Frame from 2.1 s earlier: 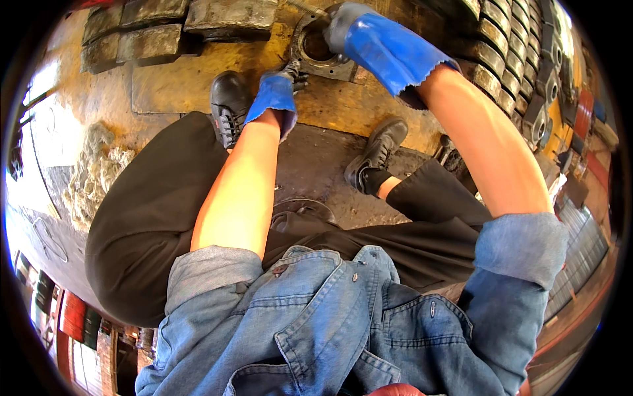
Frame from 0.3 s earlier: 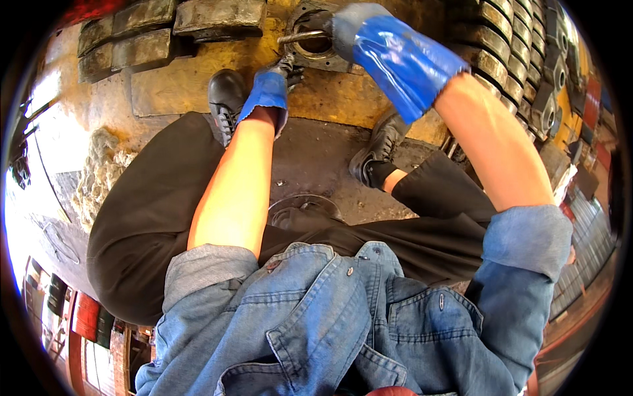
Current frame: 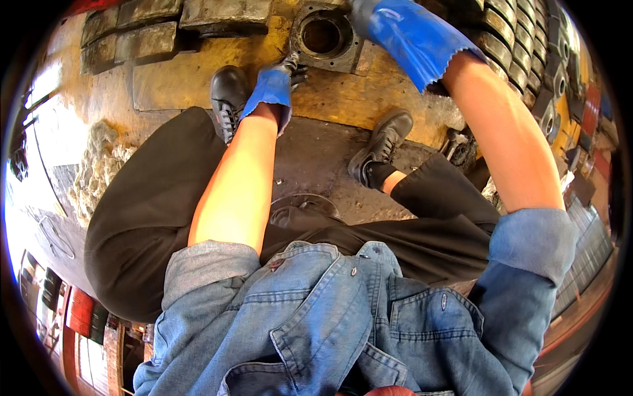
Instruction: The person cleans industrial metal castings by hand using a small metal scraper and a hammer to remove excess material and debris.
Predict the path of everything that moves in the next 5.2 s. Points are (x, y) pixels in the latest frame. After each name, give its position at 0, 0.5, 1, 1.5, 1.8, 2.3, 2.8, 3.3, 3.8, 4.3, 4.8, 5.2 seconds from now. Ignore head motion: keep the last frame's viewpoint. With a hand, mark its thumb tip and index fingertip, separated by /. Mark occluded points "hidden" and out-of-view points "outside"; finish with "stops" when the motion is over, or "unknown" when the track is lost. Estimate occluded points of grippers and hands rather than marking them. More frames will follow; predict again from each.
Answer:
flat metal scraper with crossbar: (330, 26) (322, 9) (334, 51) (374, 26) (371, 38) (353, 53) (338, 54) (366, 60) (359, 9) (366, 35) (338, 8) (337, 45)
right hand: (355, 23)/(361, 21) (375, 15)/(354, 22) (393, 34)/(377, 47) (383, 25)/(385, 25) (390, 56)/(393, 57) (364, 67)/(363, 83) (336, 68)/(334, 67) (370, 70)/(366, 66) (363, 18)/(360, 14) (375, 45)/(368, 43) (346, 30)/(343, 26) (348, 47)/(332, 39)

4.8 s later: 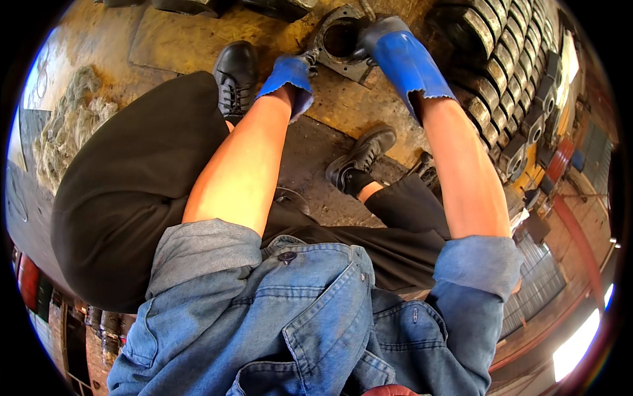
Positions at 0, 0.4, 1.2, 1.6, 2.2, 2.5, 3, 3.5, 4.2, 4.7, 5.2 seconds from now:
square metal casting with round bore: (343, 42) (349, 39) (348, 43) (354, 44) (355, 43) (359, 47) (420, 75) (388, 61) (393, 64) (427, 58) (454, 42)
flat metal scraper with crossbar: (369, 20) (355, 52) (372, 66) (358, 67) (504, 134) (517, 145) (543, 164) (543, 196) (531, 183) (524, 179) (537, 184)
left hand: (307, 49)/(311, 53) (311, 47)/(314, 53) (313, 49)/(314, 57) (314, 49)/(314, 57) (314, 40)/(309, 41) (327, 41)/(319, 40) (370, 71)/(380, 36) (318, 44)/(332, 40) (363, 41)/(380, 49) (396, 35)/(412, 43) (430, 18)/(439, 31)
right hand: (370, 42)/(366, 37) (365, 57)/(351, 45) (374, 84)/(370, 90) (353, 83)/(346, 81) (505, 169)/(500, 163) (520, 175)/(515, 172) (538, 186)/(532, 180) (535, 212)/(533, 203) (529, 205)/(520, 199) (523, 208)/(515, 200) (533, 210)/(527, 201)

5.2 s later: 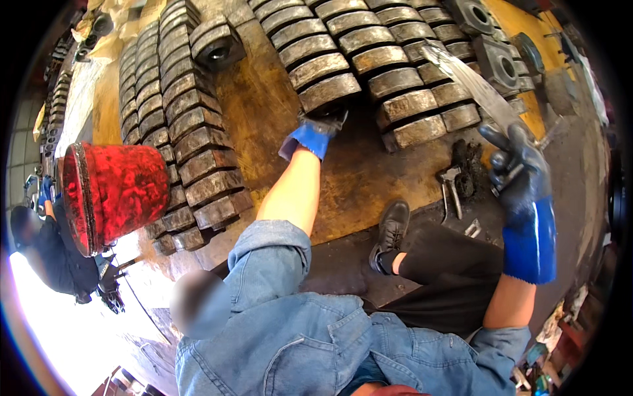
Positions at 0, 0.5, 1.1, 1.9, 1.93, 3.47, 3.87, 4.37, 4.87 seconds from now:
flat metal scraper with crossbar: (482, 93) (537, 75) (550, 225) (511, 219) (506, 213) (463, 192) (457, 214) (457, 184) (470, 219)
left hand: (309, 101)/(328, 93) (278, 120)/(314, 129) (145, 147)/(183, 132) (154, 132)/(178, 121) (152, 132)/(177, 122) (154, 158)/(180, 145) (170, 147)/(195, 137) (159, 156)/(185, 141) (174, 154)/(189, 132)
right hand: (514, 124)/(503, 123) (554, 118)/(543, 107) (547, 242)/(544, 226) (497, 232)/(499, 226) (496, 233)/(498, 227) (465, 204)/(458, 198) (462, 230)/(453, 225) (447, 201)/(447, 204) (470, 236)/(467, 231)

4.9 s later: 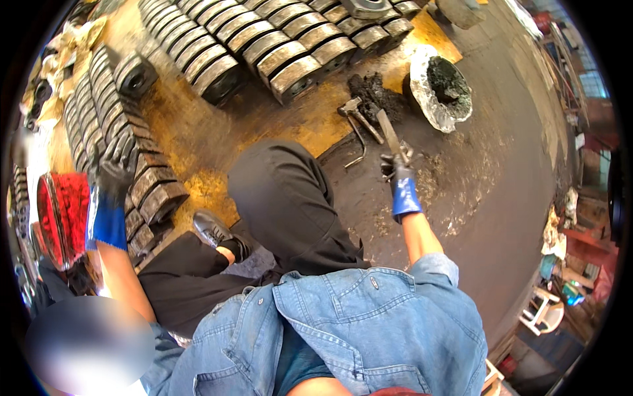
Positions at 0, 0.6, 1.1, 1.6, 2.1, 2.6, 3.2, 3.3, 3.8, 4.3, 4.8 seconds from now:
flat metal scraper with crossbar: (391, 138) (337, 37) (254, 34) (260, 35) (261, 34) (265, 35) (270, 33) (262, 38) (238, 123) (239, 128) (209, 130)
square metal casting with round bore: (137, 77) (137, 77) (137, 77) (137, 77) (143, 74) (150, 89) (205, 145) (205, 151) (206, 152) stops
left hand: (108, 145)/(117, 130) (96, 156)/(116, 138) (145, 142)/(154, 140) (129, 93)/(138, 91) (136, 82)/(139, 74) (167, 106)/(165, 98) (216, 157)/(216, 155) (221, 160)/(221, 159) (182, 163)/(186, 160) (121, 166)/(136, 159) (123, 159)/(130, 150)
right hand: (397, 154)/(393, 151) (368, 58)/(350, 62) (282, 51)/(266, 37) (287, 57)/(272, 40) (283, 52)/(271, 39) (288, 54)/(275, 40) (288, 55)/(279, 42) (284, 53)/(279, 42) (258, 112)/(256, 118) (262, 111)/(266, 121) (225, 106)/(229, 109)

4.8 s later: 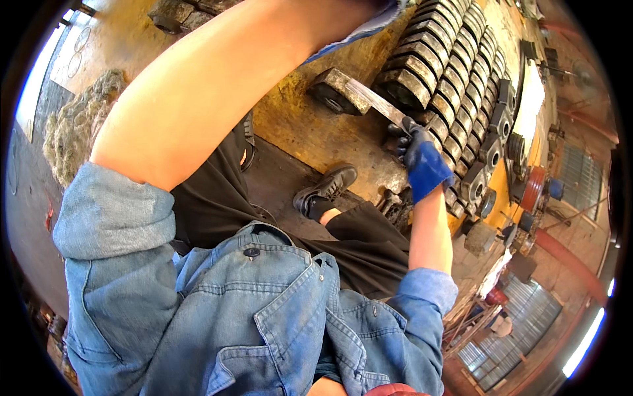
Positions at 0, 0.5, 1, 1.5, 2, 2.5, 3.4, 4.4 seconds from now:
flat metal scraper with crossbar: (382, 106) (387, 106) (401, 136) (375, 139) (369, 155) (365, 148) (332, 127) (355, 124)
left hand: (408, 52)/(390, 37) (414, 51)/(396, 33) (405, 50)/(389, 32) (401, 52)/(386, 32) (397, 47)/(382, 27) (393, 45)/(379, 24) (388, 39)/(374, 19) (393, 56)/(382, 32)
right hand: (412, 128)/(407, 129) (412, 114)/(404, 119) (428, 151)/(422, 156) (382, 159)/(383, 154) (367, 157)/(368, 146) (360, 147)/(362, 140) (334, 133)/(336, 123) (360, 133)/(360, 125)

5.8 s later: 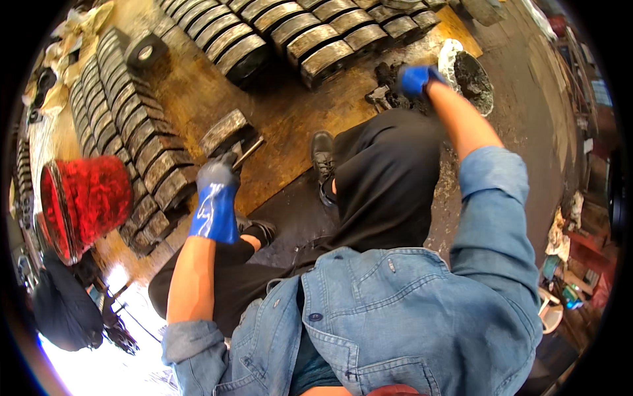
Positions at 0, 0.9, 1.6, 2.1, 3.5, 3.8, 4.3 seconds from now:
flat metal scraper with crossbar: (233, 158) (238, 154) (244, 155) stops
metal hammer: (381, 99) (391, 95) outside (283, 157) (283, 184) (285, 181) (288, 167)
left hand: (232, 170)/(237, 154) (232, 170)/(236, 154) (237, 169)/(239, 161) (239, 168)/(241, 161) (242, 175)/(242, 167) stops
right hand: (404, 87)/(408, 87) (406, 111)/(412, 110) (319, 36)/(323, 25) (287, 172)/(282, 162) (288, 180)/(294, 173) (293, 178)/(297, 172) (298, 168)/(302, 162)

